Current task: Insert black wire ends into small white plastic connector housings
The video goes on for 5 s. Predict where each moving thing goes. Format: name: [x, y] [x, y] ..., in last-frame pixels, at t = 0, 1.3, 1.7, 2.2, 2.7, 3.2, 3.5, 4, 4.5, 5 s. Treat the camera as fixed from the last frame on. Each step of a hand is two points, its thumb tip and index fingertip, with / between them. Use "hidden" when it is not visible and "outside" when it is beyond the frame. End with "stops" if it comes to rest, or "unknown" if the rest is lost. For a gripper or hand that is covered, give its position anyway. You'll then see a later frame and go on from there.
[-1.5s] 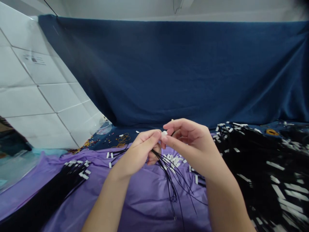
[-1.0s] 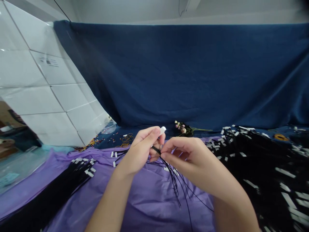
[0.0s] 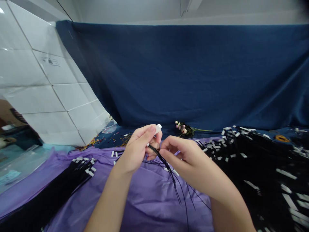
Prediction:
small white plastic connector housing: [158, 128] [161, 128] [160, 126] [160, 128] [155, 125] [156, 127] [157, 126] [158, 128] [158, 135] [158, 137]
bundle of black wires with white end plug: [167, 165] [170, 161] [170, 159] [169, 157] [167, 159] [168, 160] [168, 162] [168, 164] [166, 169] [166, 170]
left hand: [157, 125]/[158, 143] [161, 124]/[161, 141] [161, 123]/[160, 138] [161, 123]/[161, 139] [155, 121]/[157, 137] [157, 122]/[158, 140] [157, 122]/[156, 141] [159, 125]/[155, 143] [162, 133]/[157, 149] [164, 134]/[156, 151]
right hand: [163, 151]/[163, 161] [171, 145]/[170, 147] [212, 118]/[207, 125] [241, 112]/[243, 110] [176, 132]/[174, 135] [172, 135]/[169, 139] [171, 136]/[167, 140] [173, 135]/[169, 137] [174, 135]/[170, 136] [174, 137]/[170, 141]

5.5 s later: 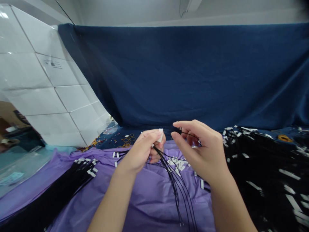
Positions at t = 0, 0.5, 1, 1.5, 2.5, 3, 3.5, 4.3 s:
small white plastic connector housing: [161, 135] [157, 127] [158, 128] [158, 127] [156, 123] [158, 125] stops
bundle of black wires with white end plug: [169, 168] [172, 163] [173, 164] [171, 159] stops
left hand: [164, 131]/[159, 147] [160, 123]/[159, 138] [161, 124]/[161, 139] [159, 123]/[162, 136] [157, 119]/[164, 126] [160, 122]/[166, 128] [160, 122]/[166, 129] [161, 123]/[166, 132]
right hand: [176, 134]/[173, 127] [170, 153]/[171, 162] [172, 154]/[170, 160] [176, 136]/[172, 140] [198, 125]/[195, 114] [179, 135]/[175, 135] [178, 137]/[174, 136] [181, 139]/[175, 137]

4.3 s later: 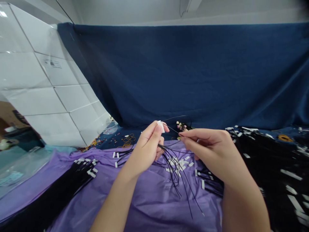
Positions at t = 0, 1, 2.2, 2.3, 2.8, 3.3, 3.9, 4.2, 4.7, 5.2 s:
small white plastic connector housing: [161, 126] [162, 129] [166, 134] [165, 134] [164, 133] [146, 122] [150, 123] stops
bundle of black wires with white end plug: [174, 160] [173, 161] [173, 166] [172, 166] [171, 168] [166, 157] [165, 162] stops
left hand: [163, 123]/[167, 132] [164, 125]/[164, 140] [168, 132]/[163, 149] [168, 133]/[163, 149] [166, 132]/[163, 148] [150, 117]/[151, 128] [154, 118]/[153, 130] [155, 120]/[154, 132] stops
right hand: [183, 140]/[177, 138] [190, 137]/[184, 134] [178, 136]/[176, 136] [178, 136]/[175, 136] [178, 134]/[175, 134] [174, 155]/[183, 171] [167, 148]/[161, 147] [168, 146]/[162, 146] [163, 150]/[157, 144] [161, 155]/[158, 143]

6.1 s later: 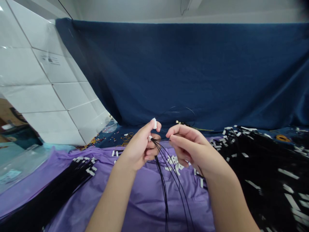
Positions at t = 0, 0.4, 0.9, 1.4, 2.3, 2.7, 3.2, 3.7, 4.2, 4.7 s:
small white plastic connector housing: [154, 123] [153, 122] [155, 123] [157, 125] [158, 126] [158, 127] [157, 129] [156, 129] [153, 129] [155, 132]
left hand: [157, 119]/[157, 132] [157, 118]/[156, 130] [157, 118]/[157, 131] [160, 120]/[159, 133] [161, 120]/[160, 135] [160, 121]/[159, 137] [158, 126]/[154, 140] [158, 126]/[155, 140] [155, 127]/[150, 139] [158, 127]/[155, 142]
right hand: [169, 136]/[168, 137] [177, 128]/[174, 122] [220, 105]/[214, 110] [192, 119]/[193, 120] [192, 127]/[192, 134] [191, 128]/[192, 134] [193, 127]/[191, 128] [193, 126]/[190, 126] [187, 128]/[185, 130] [177, 131]/[174, 135]

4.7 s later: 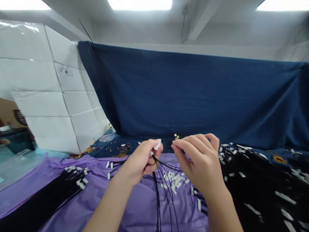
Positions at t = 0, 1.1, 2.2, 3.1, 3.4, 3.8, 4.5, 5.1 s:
small white plastic connector housing: [157, 144] [167, 143] [161, 138] [160, 138] [157, 136] [158, 137] [160, 137] [167, 140]
bundle of black wires with white end plug: [161, 173] [174, 176] [169, 173] [168, 171] [168, 168] [169, 168] [173, 170] [175, 171]
left hand: [160, 140]/[157, 154] [171, 138]/[167, 150] [166, 135]/[163, 146] [162, 134]/[162, 143] [159, 134]/[159, 142] [160, 133]/[159, 141] [166, 133]/[162, 143] [172, 136]/[171, 147]
right hand: [177, 145]/[174, 148] [186, 141]/[183, 142] [173, 155]/[173, 158] [181, 148]/[178, 151] [176, 153]/[174, 147] [176, 150]/[174, 140] [218, 132]/[216, 129] [190, 144]/[207, 161]

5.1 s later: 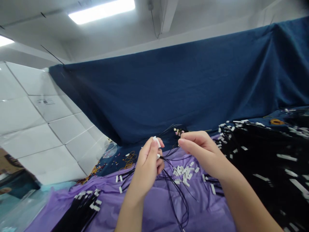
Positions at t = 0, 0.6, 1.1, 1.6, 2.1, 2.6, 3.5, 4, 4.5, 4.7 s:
small white plastic connector housing: [157, 142] [158, 143] [158, 142] [158, 142] [158, 141] [157, 142] [159, 145] [160, 148] [146, 140] [138, 138]
bundle of black wires with white end plug: [170, 171] [170, 171] [171, 171] [171, 170] [171, 169] [170, 169] [170, 173] [170, 175] [163, 167] [159, 167]
left hand: [160, 137]/[163, 148] [159, 138]/[164, 149] [158, 140]/[164, 147] [157, 139]/[164, 146] [159, 141]/[164, 144] [158, 143]/[163, 143] [158, 141]/[164, 154] [160, 144]/[164, 159] [149, 135]/[152, 145] [141, 133]/[144, 142]
right hand: [177, 140]/[197, 152] [175, 141]/[196, 151] [179, 135]/[197, 149] [180, 136]/[198, 149] [188, 129]/[198, 143] [187, 130]/[196, 143] [172, 141]/[169, 140] [171, 143]/[167, 147] [180, 137]/[181, 133] [173, 152]/[177, 160]

